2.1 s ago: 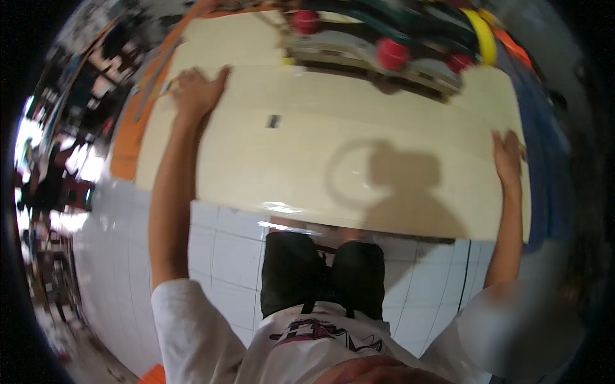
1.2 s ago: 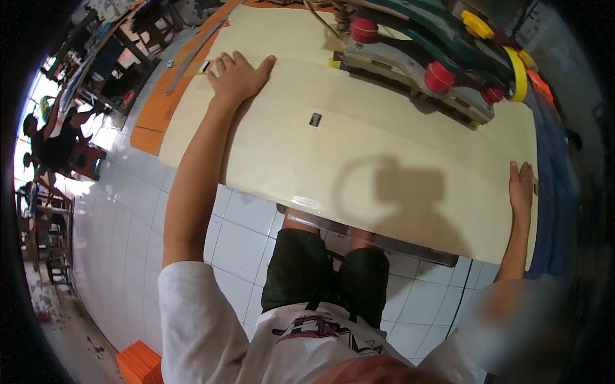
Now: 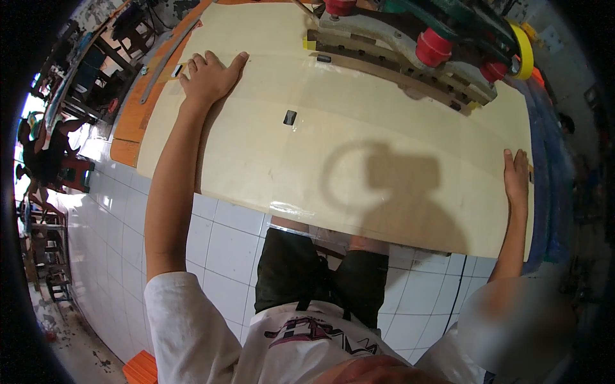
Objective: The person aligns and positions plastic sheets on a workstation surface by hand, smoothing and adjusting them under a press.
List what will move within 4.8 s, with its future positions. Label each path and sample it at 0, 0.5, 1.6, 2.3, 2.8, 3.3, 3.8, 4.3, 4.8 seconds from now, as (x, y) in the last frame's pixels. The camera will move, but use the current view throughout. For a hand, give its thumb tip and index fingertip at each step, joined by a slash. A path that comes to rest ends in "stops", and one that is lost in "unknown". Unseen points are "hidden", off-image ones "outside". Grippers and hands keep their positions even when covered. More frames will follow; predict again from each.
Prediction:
left hand: (245, 59)/(204, 54) (246, 58)/(207, 53) (245, 58)/(206, 55) (245, 59)/(204, 54) (240, 58)/(204, 54) (223, 100)/(211, 85) (191, 113)/(188, 105) (183, 116)/(185, 114) (187, 116)/(186, 116)

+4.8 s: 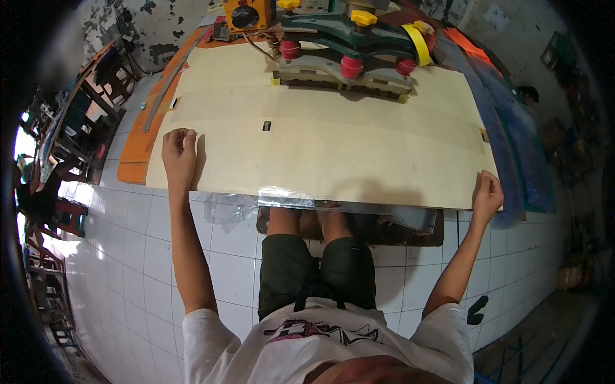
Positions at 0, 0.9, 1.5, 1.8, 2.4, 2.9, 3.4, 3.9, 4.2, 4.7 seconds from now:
clear plastic sheet: (332, 147) (332, 147) (335, 144) (321, 152) (332, 154) (336, 149) (338, 146) (337, 148) (345, 143) (343, 119)
left hand: (191, 132)/(189, 133) (192, 134)/(190, 134) (191, 134)/(189, 134) (195, 134)/(192, 134) (229, 131)/(227, 112) (259, 114)/(259, 99) (273, 100)/(259, 88) (271, 103)/(259, 77) (262, 90)/(259, 81) (179, 71)/(181, 81)
right hand: (485, 173)/(484, 172) (472, 139)/(484, 137) (468, 137)/(473, 136) (458, 192)/(460, 187) (487, 138)/(502, 127) (432, 147)/(434, 124) (416, 124)/(424, 108) (424, 129)/(432, 128) (467, 134)/(471, 132) (515, 124)/(507, 134)

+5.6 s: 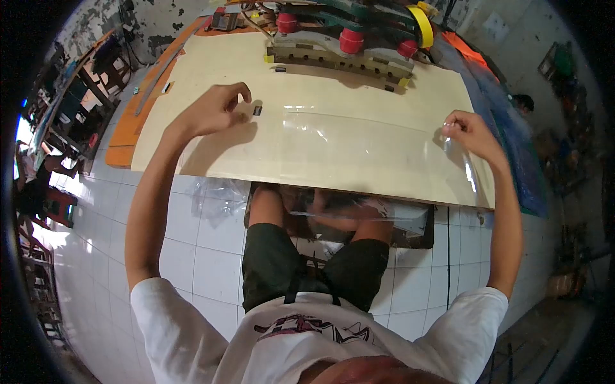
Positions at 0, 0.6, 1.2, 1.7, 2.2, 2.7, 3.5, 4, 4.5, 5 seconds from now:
clear plastic sheet: (341, 163) (329, 175) (328, 149) (333, 135) (331, 137) (328, 137) (318, 133) stops
left hand: (241, 117)/(242, 105) (227, 181)/(233, 152) (221, 91)/(228, 87) (343, 155)/(343, 122) (272, 124)/(263, 96) (250, 82)/(242, 68) (242, 79)/(235, 64) unknown
right hand: (445, 131)/(447, 129) (444, 204)/(438, 176) (464, 133)/(459, 127) (361, 161)/(364, 124) (439, 154)/(444, 135) unknown

